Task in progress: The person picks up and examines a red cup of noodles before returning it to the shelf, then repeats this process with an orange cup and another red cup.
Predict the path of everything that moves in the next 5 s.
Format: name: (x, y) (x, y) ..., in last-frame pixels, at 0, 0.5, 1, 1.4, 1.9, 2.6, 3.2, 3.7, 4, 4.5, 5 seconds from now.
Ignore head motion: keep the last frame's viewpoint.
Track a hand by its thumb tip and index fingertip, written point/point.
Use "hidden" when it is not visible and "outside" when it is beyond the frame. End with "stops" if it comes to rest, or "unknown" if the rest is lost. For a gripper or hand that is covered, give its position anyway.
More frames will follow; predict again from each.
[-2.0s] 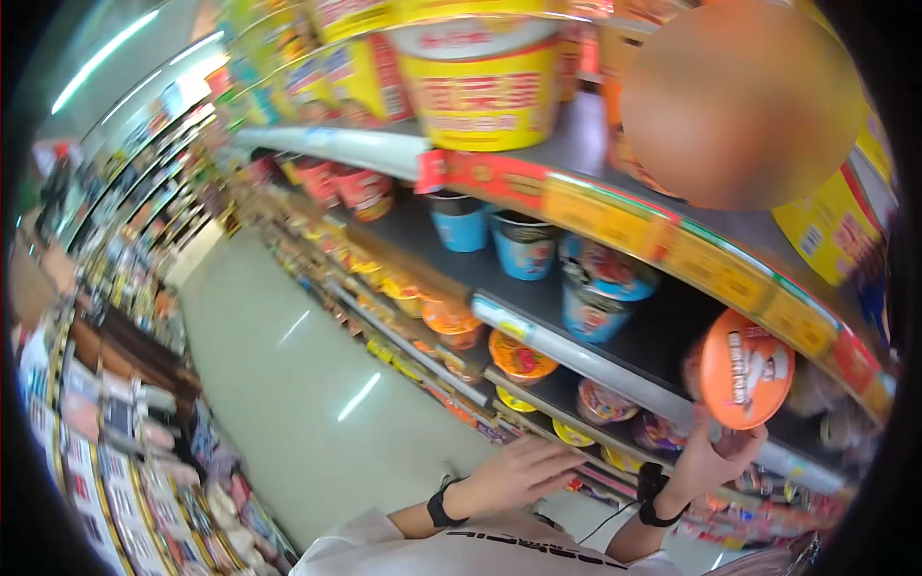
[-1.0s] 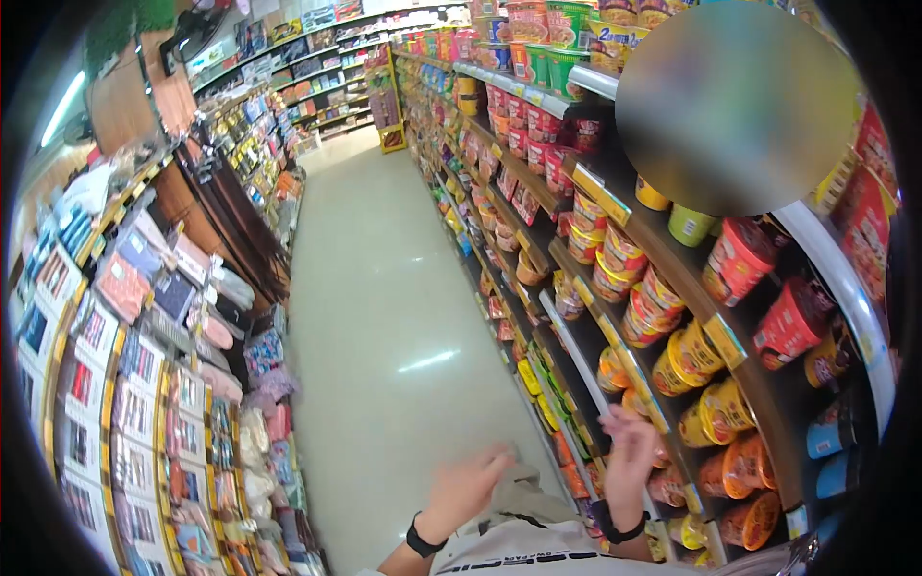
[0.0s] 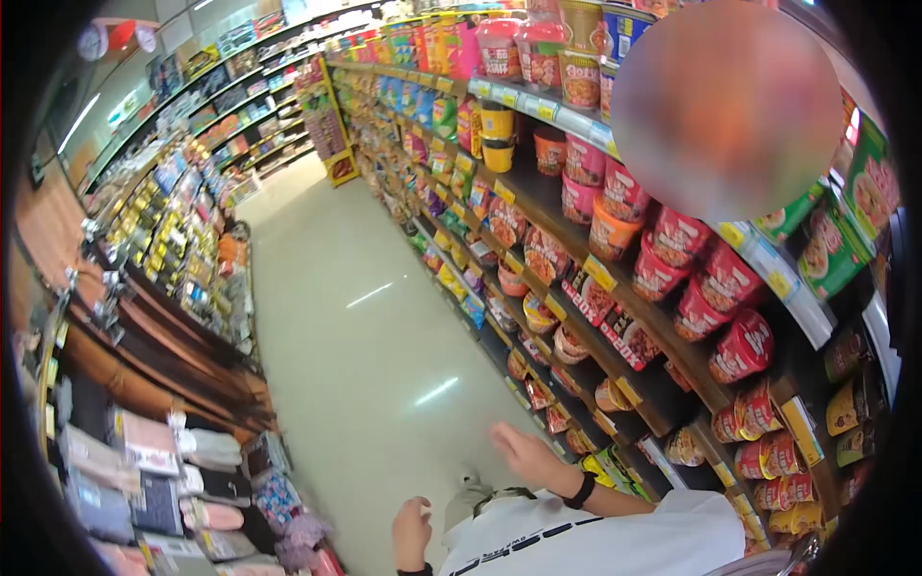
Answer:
orange noodle cup with chef lid: (550, 151) (550, 151) (534, 160) (519, 168) (497, 180) (641, 487) hidden hidden hidden hidden hidden
left hand: (426, 515)/(426, 508) (470, 282)/(475, 268) (538, 168)/(542, 157) (532, 174)/(535, 154) (526, 204)/(537, 184) (690, 451)/(668, 498) unknown
right hand: (500, 443)/(497, 437) (514, 267)/(520, 259) (530, 165)/(546, 160) (537, 156)/(544, 159) (486, 188)/(528, 175) (596, 465)/(652, 508) outside unknown

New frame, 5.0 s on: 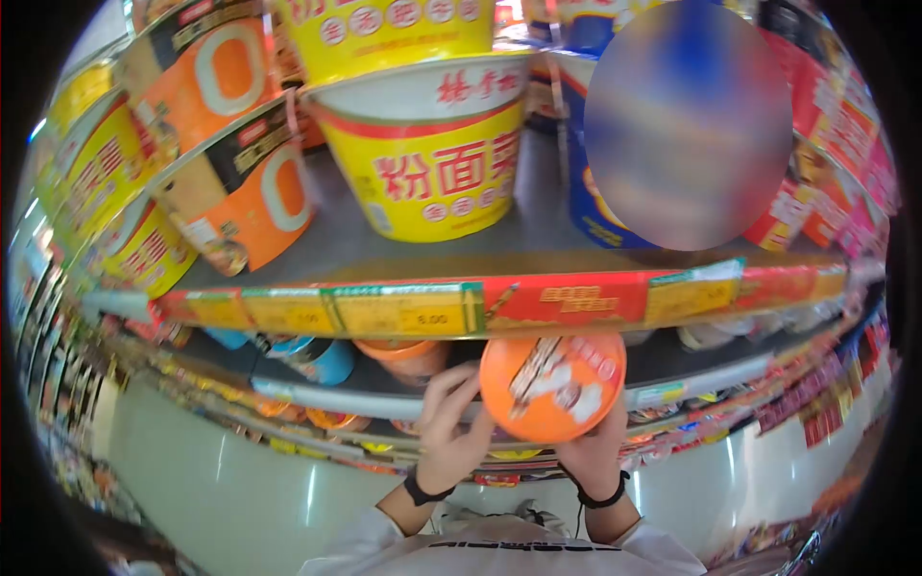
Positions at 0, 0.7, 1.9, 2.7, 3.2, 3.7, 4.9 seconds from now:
orange noodle cup with chef lid: (552, 383) (501, 339) hidden hidden hidden hidden hidden
red noodle cup with chef lid: (146, 319) (146, 319) (139, 343) (91, 369) (94, 339) (105, 320) hidden
left hand: (498, 405)/(480, 373) (379, 518)/(386, 502) (136, 376)/(127, 355) (97, 383)/(83, 377) (103, 353)/(91, 344) (107, 323)/(104, 316) (134, 415)/(144, 416)
right hand: (542, 417)/(575, 366) (512, 386)/(565, 368) (131, 353)/(141, 337) (89, 369)/(95, 357) (95, 341)/(98, 332) (98, 342)/(101, 333) (101, 413)/(102, 412)

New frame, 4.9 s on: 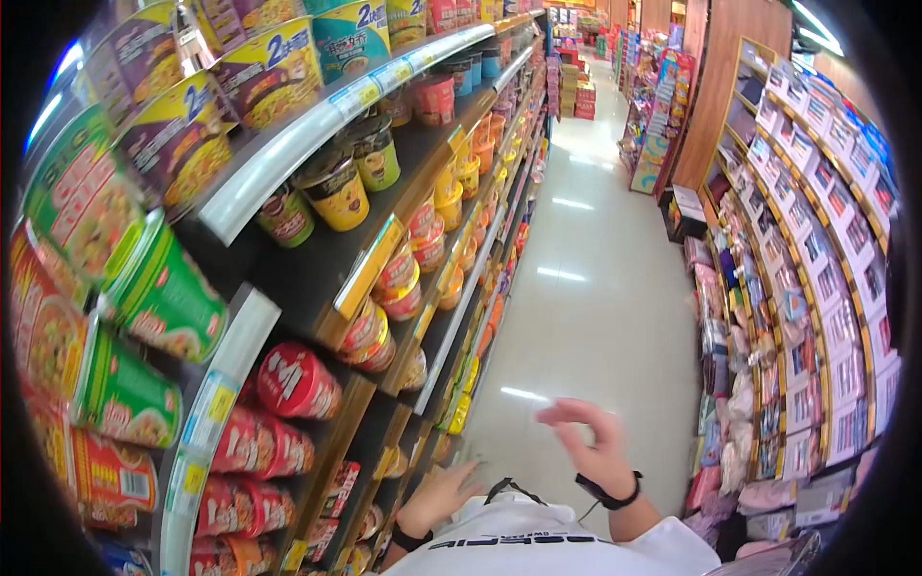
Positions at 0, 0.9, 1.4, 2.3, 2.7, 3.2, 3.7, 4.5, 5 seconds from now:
red noodle cup with chef lid: (434, 98) (434, 98) (434, 98) (451, 94) (468, 271) (519, 555) outside outside hidden
left hand: (480, 487)/(473, 467) (497, 255)/(484, 249) (526, 209)/(508, 214) (474, 102)/(452, 80) (511, 248)/(477, 262) (533, 515)/(536, 569) outside outside outside
right hand: (555, 429)/(554, 399) (642, 88)/(637, 87) (610, 62)/(597, 66) (584, 50)/(570, 26) (584, 64)/(574, 65) (499, 513)/(468, 533) outside outside outside

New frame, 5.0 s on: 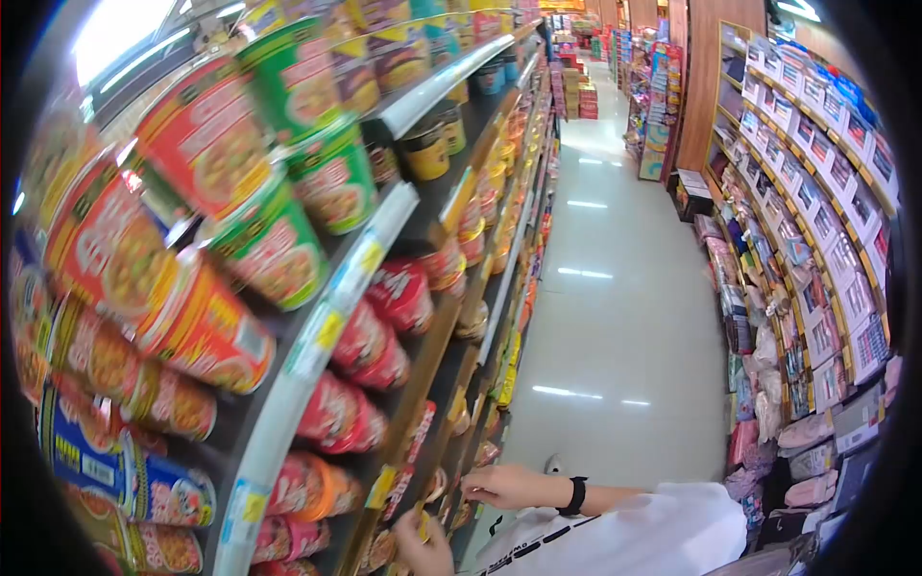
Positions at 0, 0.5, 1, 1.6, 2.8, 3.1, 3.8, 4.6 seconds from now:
orange noodle cup with chef lid: hidden hidden hidden (514, 57) (524, 63) (541, 91) (590, 109) (487, 83)
left hand: (430, 518)/(416, 509) (601, 367)/(592, 348) (605, 238)/(597, 231) (593, 184)/(587, 186) (542, 69)/(539, 64) (560, 88)/(551, 95) (600, 119)/(597, 121) (553, 167)/(544, 163)
right hand: (473, 496)/(469, 492) (631, 358)/(630, 355) (630, 230)/(630, 227) (613, 160)/(609, 158) (538, 69)/(532, 81) (533, 87)/(530, 100) (585, 103)/(563, 117) (496, 106)/(492, 77)

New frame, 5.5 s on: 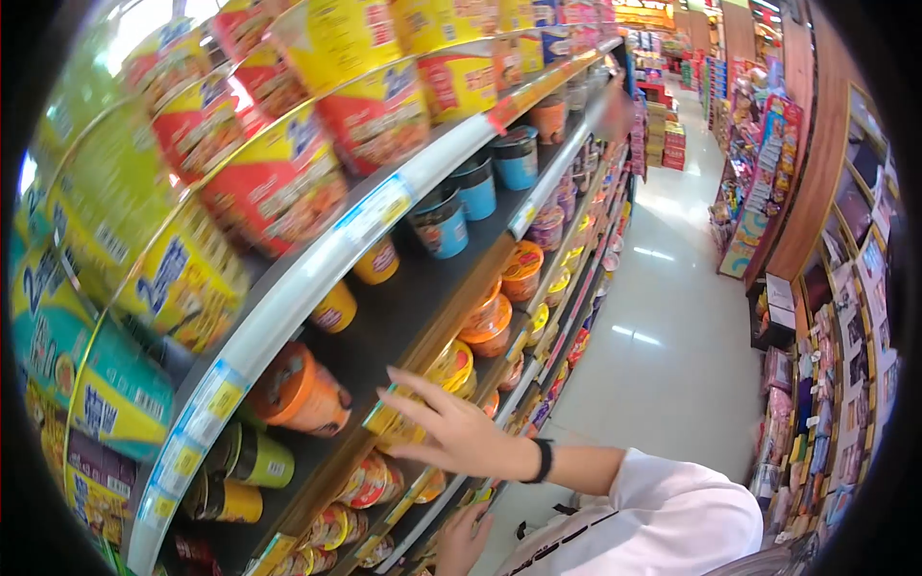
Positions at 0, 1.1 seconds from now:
left hand: (489, 520)/(482, 505) (618, 189)/(615, 181)
right hand: (397, 453)/(384, 393) (641, 227)/(641, 223)

